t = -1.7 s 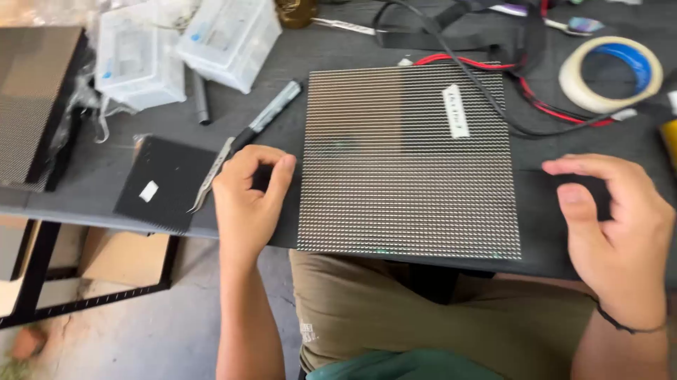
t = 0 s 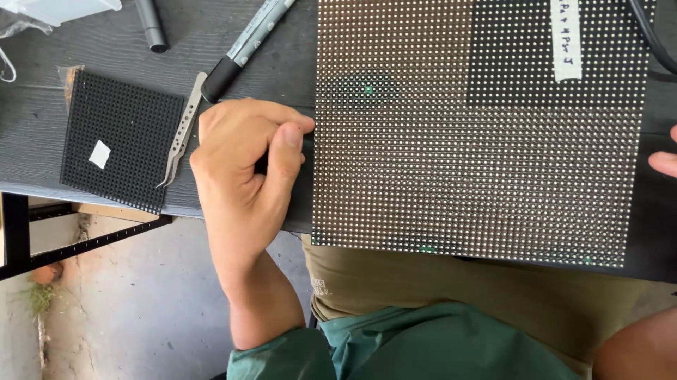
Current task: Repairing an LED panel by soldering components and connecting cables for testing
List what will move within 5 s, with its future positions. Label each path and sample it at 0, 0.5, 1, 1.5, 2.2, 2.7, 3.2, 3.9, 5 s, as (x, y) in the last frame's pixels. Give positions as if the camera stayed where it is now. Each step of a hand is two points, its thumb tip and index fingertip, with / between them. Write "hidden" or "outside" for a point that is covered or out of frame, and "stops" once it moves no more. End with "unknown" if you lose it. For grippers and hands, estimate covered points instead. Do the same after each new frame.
square LED panel with tape label: (474, 100) (474, 100) (474, 100) (474, 100) (469, 125) (467, 126) (476, 173) (441, 246) (497, 232)
left hand: (287, 121)/(300, 163) (237, 127)/(280, 124) (244, 136)/(275, 156) (307, 126)/(298, 84) (354, 95)/outside (370, 105)/outside (362, 196)/(297, 14) (345, 308)/(224, 222) outside/(367, 355)

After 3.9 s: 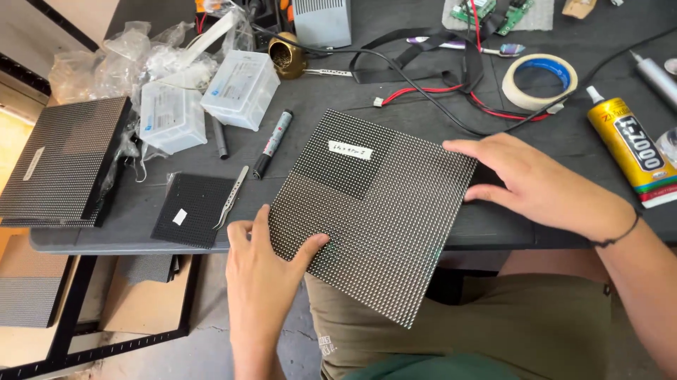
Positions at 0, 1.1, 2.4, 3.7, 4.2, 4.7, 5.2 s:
square LED panel with tape label: (372, 209) (383, 182) (334, 134) (304, 41) (323, 48) (349, 49) (349, 50)
red and black power cable with white plug: (421, 90) (421, 90) (421, 90) (387, 105) (384, 109) stops
left hand: (324, 240)/(264, 206) (351, 273)/(335, 253) (294, 210)/(294, 195) (314, 105)/(305, 88) (330, 111)/(326, 99) (339, 119)/(324, 144) (341, 119)/(325, 144)
right hand: (466, 197)/(445, 146) (607, 177)/(634, 151) (410, 247)/(393, 235) (367, 112)/(371, 107) stops

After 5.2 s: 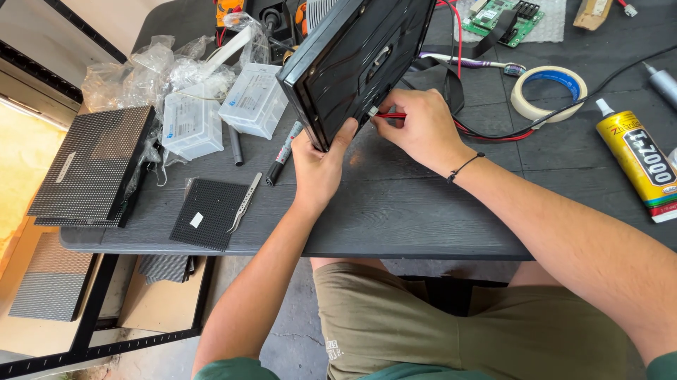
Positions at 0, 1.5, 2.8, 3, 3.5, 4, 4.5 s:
square LED panel with tape label: (360, 58) (332, 53) (321, 60) (321, 61) (320, 67) (326, 67) (320, 67)
black flat ribbon cable: (434, 72) (421, 84) (412, 96) (409, 96) (389, 104) stops
left hand: (351, 122)/(336, 145) (338, 117)/(338, 116) (342, 112)/(336, 102) (343, 112)/(336, 102) (345, 113)/(337, 103) (349, 115)/(343, 105) (346, 114)/(337, 102)
right hand: (376, 118)/(382, 115) (444, 79)/(448, 75) (392, 90)/(395, 96) (393, 90)/(393, 95) (401, 98)/(396, 98) (402, 97)/(394, 100) (402, 104)/(397, 97)

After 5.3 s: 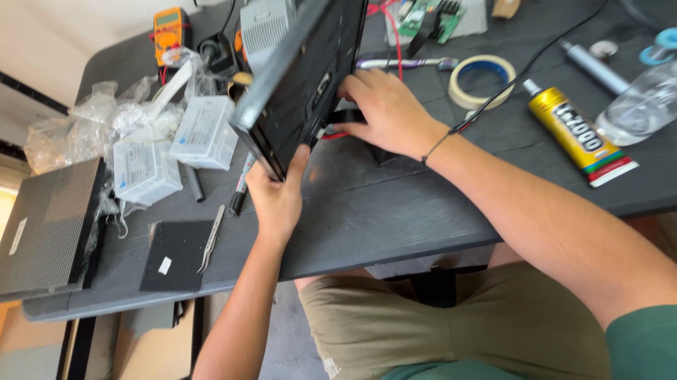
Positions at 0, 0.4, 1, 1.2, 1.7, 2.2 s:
square LED panel with tape label: (307, 79) (362, 116) (363, 155) (369, 153) stops
black flat ribbon cable: (347, 116) (326, 74) stops
left hand: (302, 148)/(293, 177) (291, 202)/(320, 148) (325, 198)/(342, 171) (327, 203)/(343, 166) (336, 211)/(360, 164) (322, 223)/(355, 185)
right hand: (338, 130)/(347, 99) (423, 189)/(426, 188) (392, 60)/(399, 45) (384, 45)/(393, 32) (395, 44)/(401, 32) (396, 45)/(400, 35)

